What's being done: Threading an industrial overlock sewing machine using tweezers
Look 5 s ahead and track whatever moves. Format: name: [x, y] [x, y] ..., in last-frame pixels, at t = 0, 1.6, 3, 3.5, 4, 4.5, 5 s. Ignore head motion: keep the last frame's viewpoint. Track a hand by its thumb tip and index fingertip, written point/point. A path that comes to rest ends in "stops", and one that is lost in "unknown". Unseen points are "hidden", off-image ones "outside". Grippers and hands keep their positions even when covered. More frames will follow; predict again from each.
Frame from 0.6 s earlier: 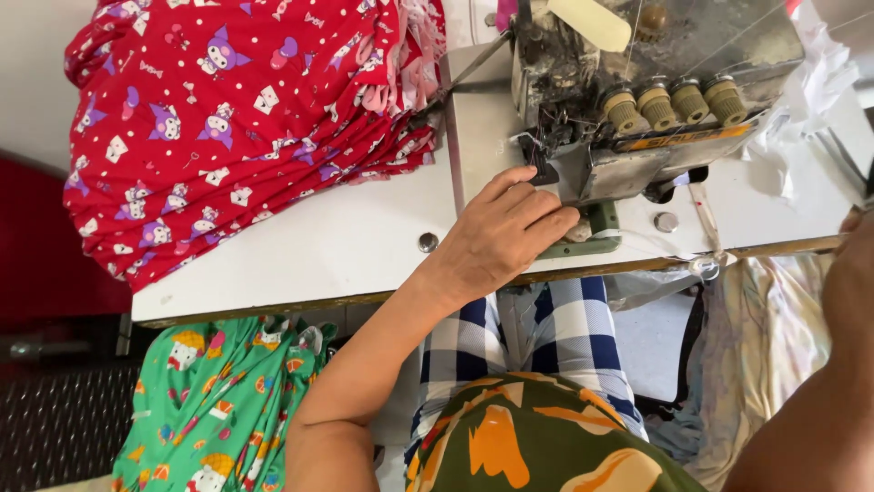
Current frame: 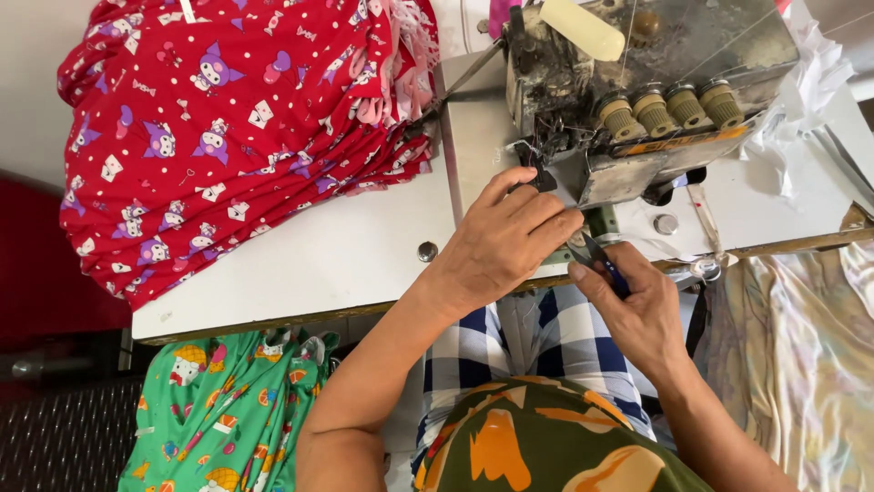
blue thread snips: [604, 265] [723, 201] stops
metal tweezers: [845, 163] [845, 163] [813, 155] [833, 165] [715, 200] [537, 253] [544, 243]
thin sewing thread: [580, 225] [488, 218] [530, 239] [515, 231] [499, 223] [512, 239] [517, 232]
left hand: [568, 212]/[572, 221] [474, 227]/[472, 215] [506, 246]/[512, 237] [501, 239]/[509, 234] [480, 237]/[492, 221] [493, 237]/[513, 221] [461, 241]/[485, 201]

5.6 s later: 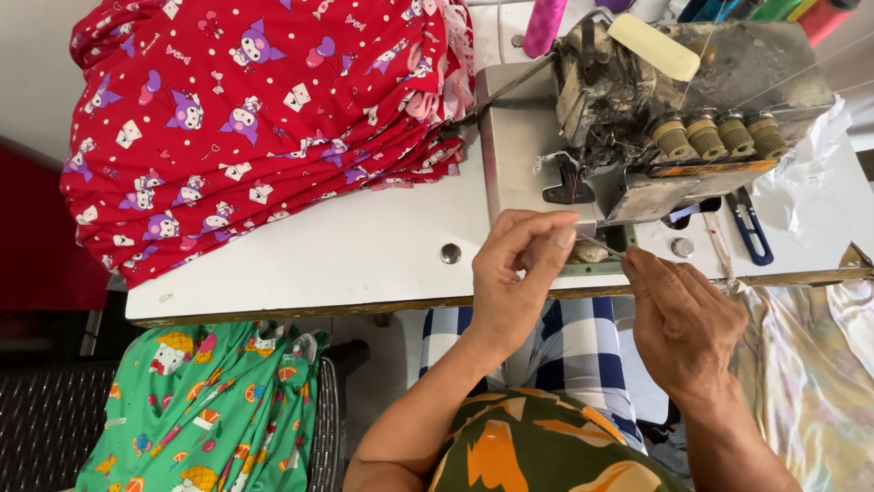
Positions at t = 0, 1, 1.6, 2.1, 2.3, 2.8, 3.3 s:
metal tweezers: [608, 249] [612, 212] [595, 194] [592, 191] stops
thin sewing thread: [580, 232] [584, 197] [581, 167] [580, 166] [581, 166] [582, 162] [586, 159]
left hand: [569, 238]/[577, 222] [577, 181]/[574, 159] [578, 185]/[577, 157] stops
right hand: [628, 263]/[632, 250] [625, 243]/[628, 240] [606, 227]/[617, 252] [603, 224]/[614, 248] [603, 222]/[612, 249] [597, 222]/[604, 245] [601, 221]/[604, 244]

